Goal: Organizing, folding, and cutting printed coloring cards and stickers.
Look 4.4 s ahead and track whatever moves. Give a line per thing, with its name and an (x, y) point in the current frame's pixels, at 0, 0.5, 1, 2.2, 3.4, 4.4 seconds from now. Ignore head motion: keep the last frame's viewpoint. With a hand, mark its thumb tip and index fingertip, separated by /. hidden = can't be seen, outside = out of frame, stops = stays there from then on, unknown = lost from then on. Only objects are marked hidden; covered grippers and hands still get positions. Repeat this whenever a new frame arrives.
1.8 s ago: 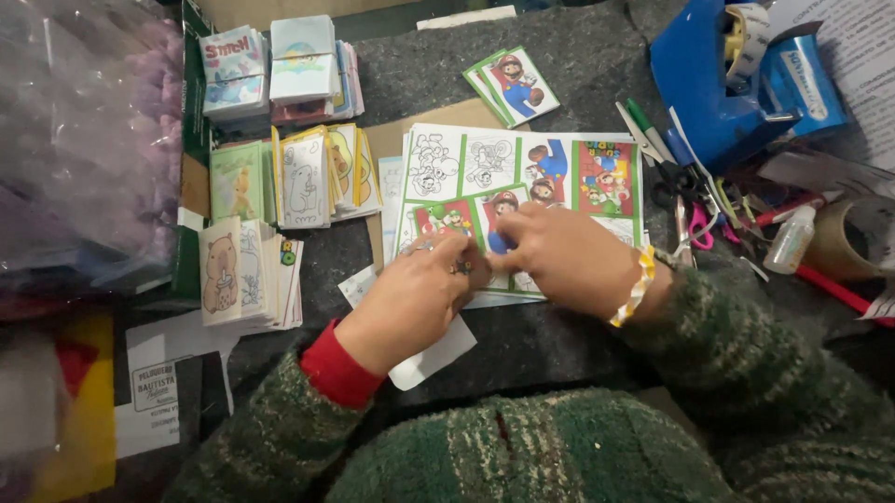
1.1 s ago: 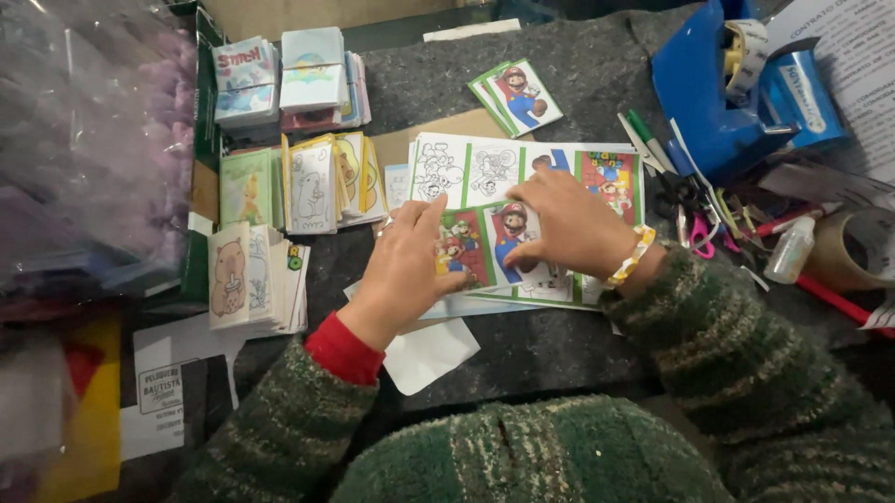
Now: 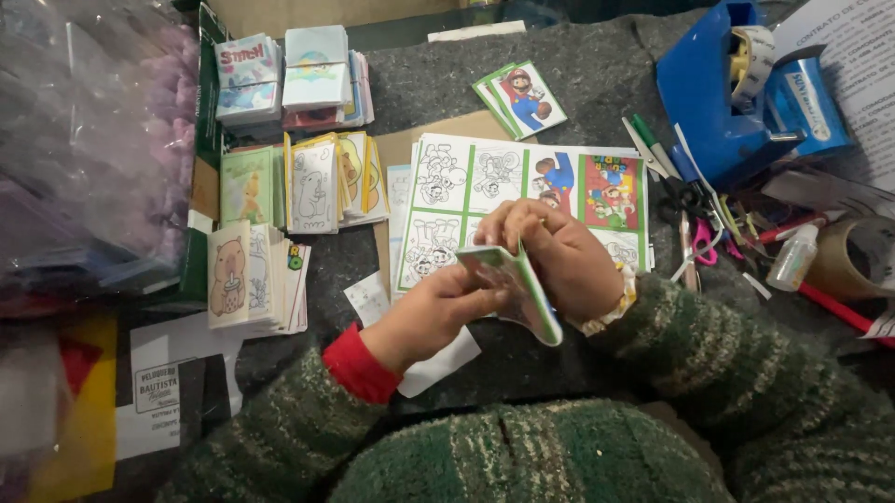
folded Mario coloring booklet: (515, 286) (489, 248) (489, 256) (494, 252) (493, 259) (492, 262)
left hand: (501, 297)/(519, 284) (480, 266)/(486, 246) (473, 265)/(475, 236) (465, 274)/(479, 240) (464, 271)/(464, 261) (469, 272)/(460, 268)
right hand: (524, 220)/(518, 256) (569, 237)/(509, 217) (502, 262)/(495, 244) (498, 255)/(493, 233) (499, 259)/(496, 245) (500, 261)/(499, 250)

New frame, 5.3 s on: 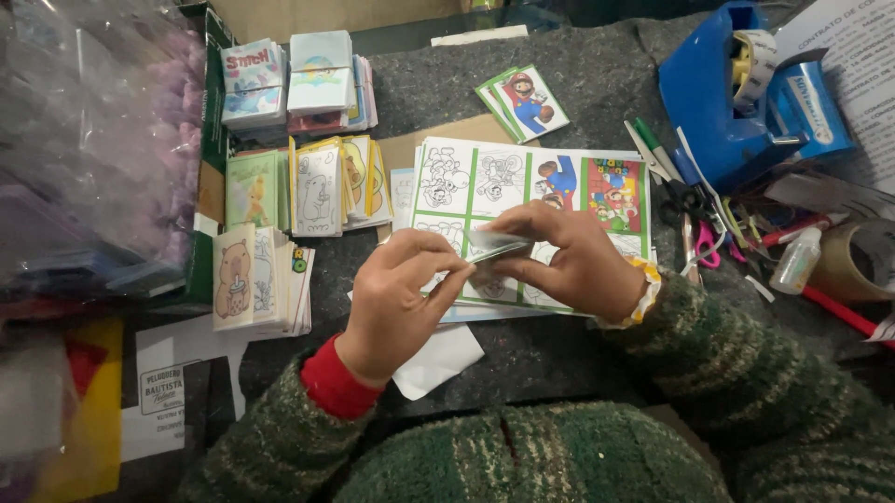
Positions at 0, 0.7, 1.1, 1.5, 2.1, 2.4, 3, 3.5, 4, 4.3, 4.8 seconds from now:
folded Mario coloring booklet: (495, 253) (497, 249) (496, 252) (496, 254) (479, 250) (458, 261) (460, 233) (466, 223) (496, 239) (485, 239) (478, 240)
left hand: (465, 270)/(458, 263) (458, 258)/(461, 254) (462, 261)/(474, 251) (460, 262)/(469, 257) (439, 232)/(436, 240) (435, 228)/(427, 232) (435, 226)/(427, 232) (414, 217)/(420, 225) (449, 239)/(451, 215) (477, 260)/(472, 216) (454, 253)/(453, 217)
right hand: (500, 269)/(492, 229) (502, 260)/(485, 250) (502, 266)/(482, 250) (503, 268)/(482, 253) (491, 249)/(492, 183) (462, 301)/(440, 230) (470, 298)/(456, 261) (489, 288)/(485, 179) (507, 246)/(498, 232) (499, 257)/(490, 239) (499, 249)/(493, 232)

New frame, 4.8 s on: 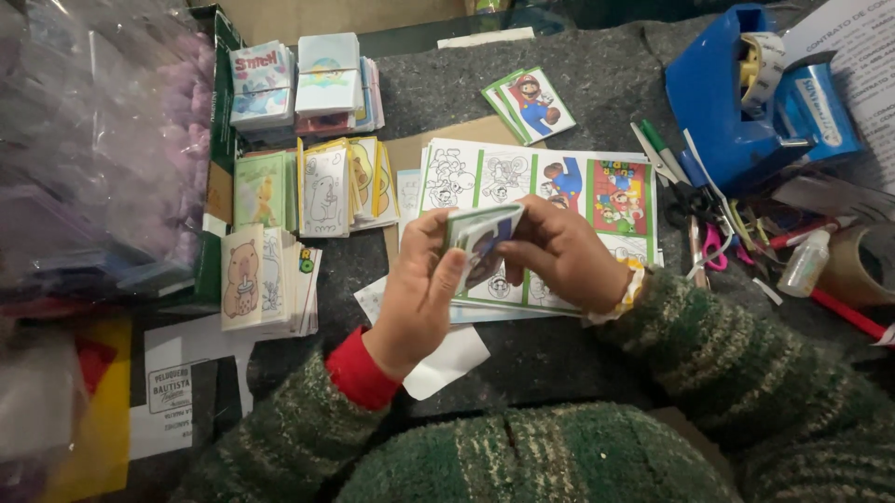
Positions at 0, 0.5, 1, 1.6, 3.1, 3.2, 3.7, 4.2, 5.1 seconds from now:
folded Mario coloring booklet: (482, 240) (484, 245) (490, 249) (482, 253) (501, 297) (504, 298) stops
left hand: (459, 254)/(458, 218) (471, 258)/(468, 206) (485, 266)/(484, 247) (464, 249)/(462, 246) (478, 265)/(485, 249) (478, 265)/(482, 251) (472, 259)/(477, 257) stops
right hand: (503, 250)/(498, 233) (493, 292)/(487, 191) (484, 292)/(501, 183) (494, 300)/(489, 194) (500, 273)/(498, 241) (505, 267)/(506, 244) (511, 276)/(515, 268) (505, 267)/(519, 267) (504, 266)/(503, 243)

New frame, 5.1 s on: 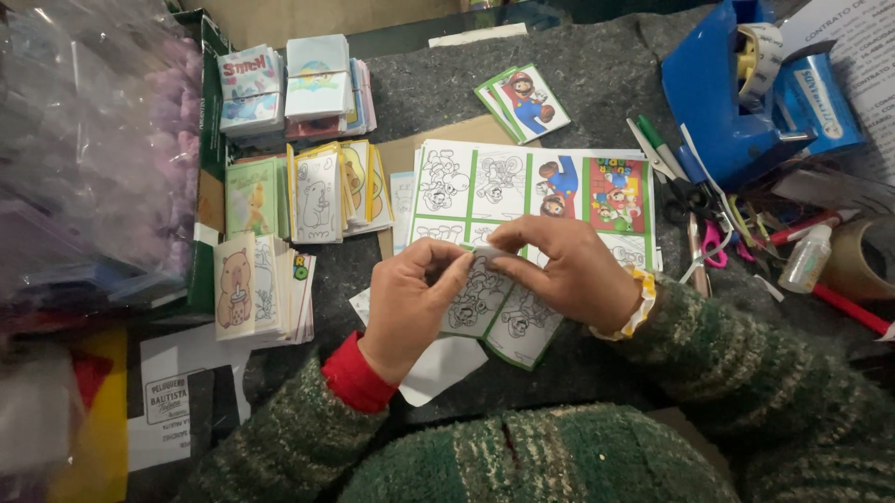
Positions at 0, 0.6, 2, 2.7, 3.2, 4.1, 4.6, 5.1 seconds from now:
folded Mario coloring booklet: (499, 305) (505, 305) (490, 280) (498, 277) (501, 287) (496, 285) (502, 288) (468, 267)
left hand: (468, 260)/(468, 261) (469, 260)/(465, 258) (442, 241)/(439, 241) (447, 258)/(447, 254) (458, 253)/(454, 252) (453, 245)/(446, 233) (461, 246)/(445, 228) (435, 229)/(417, 217)
right hand: (495, 267)/(494, 244) (503, 281)/(501, 271) (521, 266)/(497, 244) (525, 259)/(504, 223) (516, 263)/(506, 243) (509, 262)/(497, 237) (510, 269)/(507, 270) (520, 256)/(507, 267)

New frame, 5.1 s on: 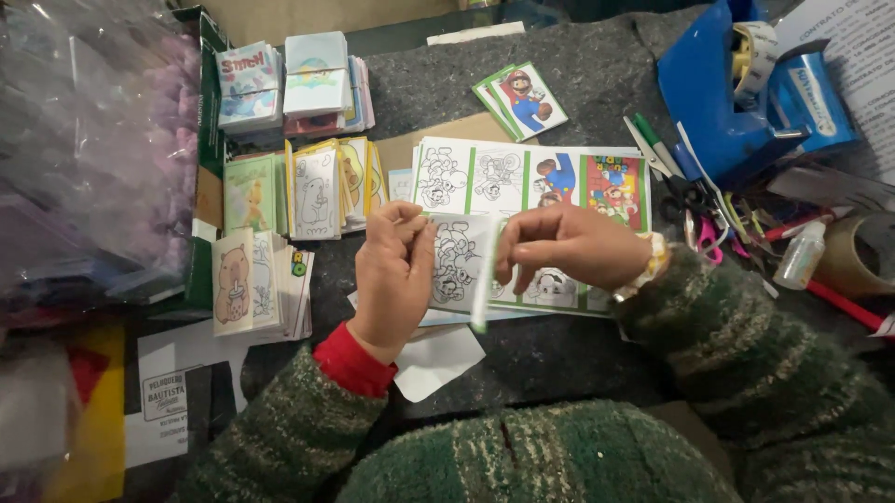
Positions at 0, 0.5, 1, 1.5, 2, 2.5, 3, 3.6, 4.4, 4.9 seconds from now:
folded Mario coloring booklet: (464, 265) (475, 275) (486, 280) (489, 277) (485, 268) (486, 261) (479, 239) stops
left hand: (431, 228)/(412, 216) (443, 240)/(427, 225) (456, 253)/(448, 247) (469, 260)/(461, 252) (457, 251)/(449, 251) (454, 243)/(467, 231) (456, 252)/(457, 219) (482, 271)/(448, 213) stops
right hand: (516, 254)/(503, 265) (488, 279)/(479, 281) (484, 279)/(480, 271) (483, 272)/(476, 260) (489, 270)/(479, 257) (484, 261)/(477, 251) (486, 242)/(490, 218) (486, 252)/(493, 207) (490, 266)/(481, 223) (512, 295)/(502, 257)

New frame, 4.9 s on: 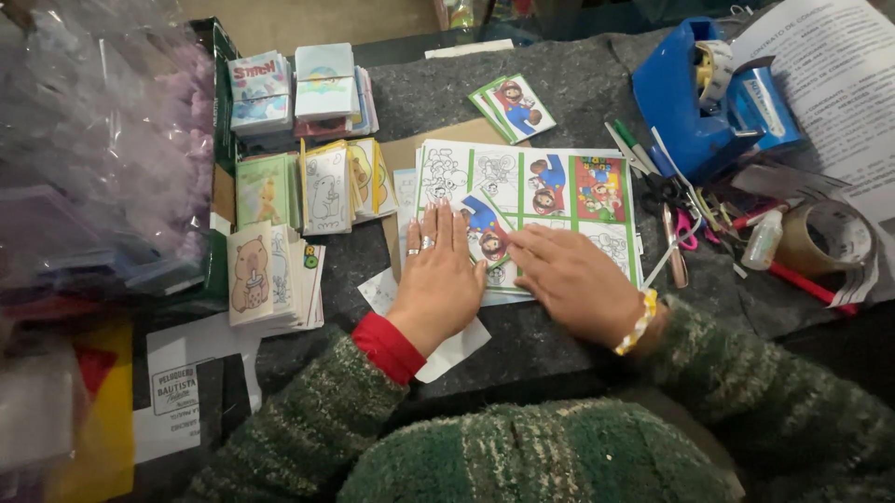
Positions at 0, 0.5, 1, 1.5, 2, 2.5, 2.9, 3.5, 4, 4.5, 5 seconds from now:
folded Mario coloring booklet: (484, 232) (480, 231) (486, 232) (484, 230) (491, 235) (487, 243) (500, 222) (490, 215) (497, 209) (521, 108) (528, 114)
left hand: (483, 265)/(454, 213) (483, 265)/(455, 213) (482, 265)/(457, 213) (512, 303)/(518, 243) (506, 284)/(476, 218) (501, 282)/(487, 252) (474, 239)/(474, 227) (456, 226)/(454, 207) (451, 225)/(458, 219) (463, 238)/(468, 234) (471, 244)/(467, 231)
right hand: (520, 286)/(510, 251) (490, 239)/(479, 203) (538, 290)/(523, 255) (537, 285)/(526, 257) (536, 231)/(526, 220) (519, 235)/(508, 227) (529, 227)/(517, 207) (526, 218)/(525, 224) (534, 217)/(530, 220) (540, 141)/(528, 125) (580, 156)/(572, 136)

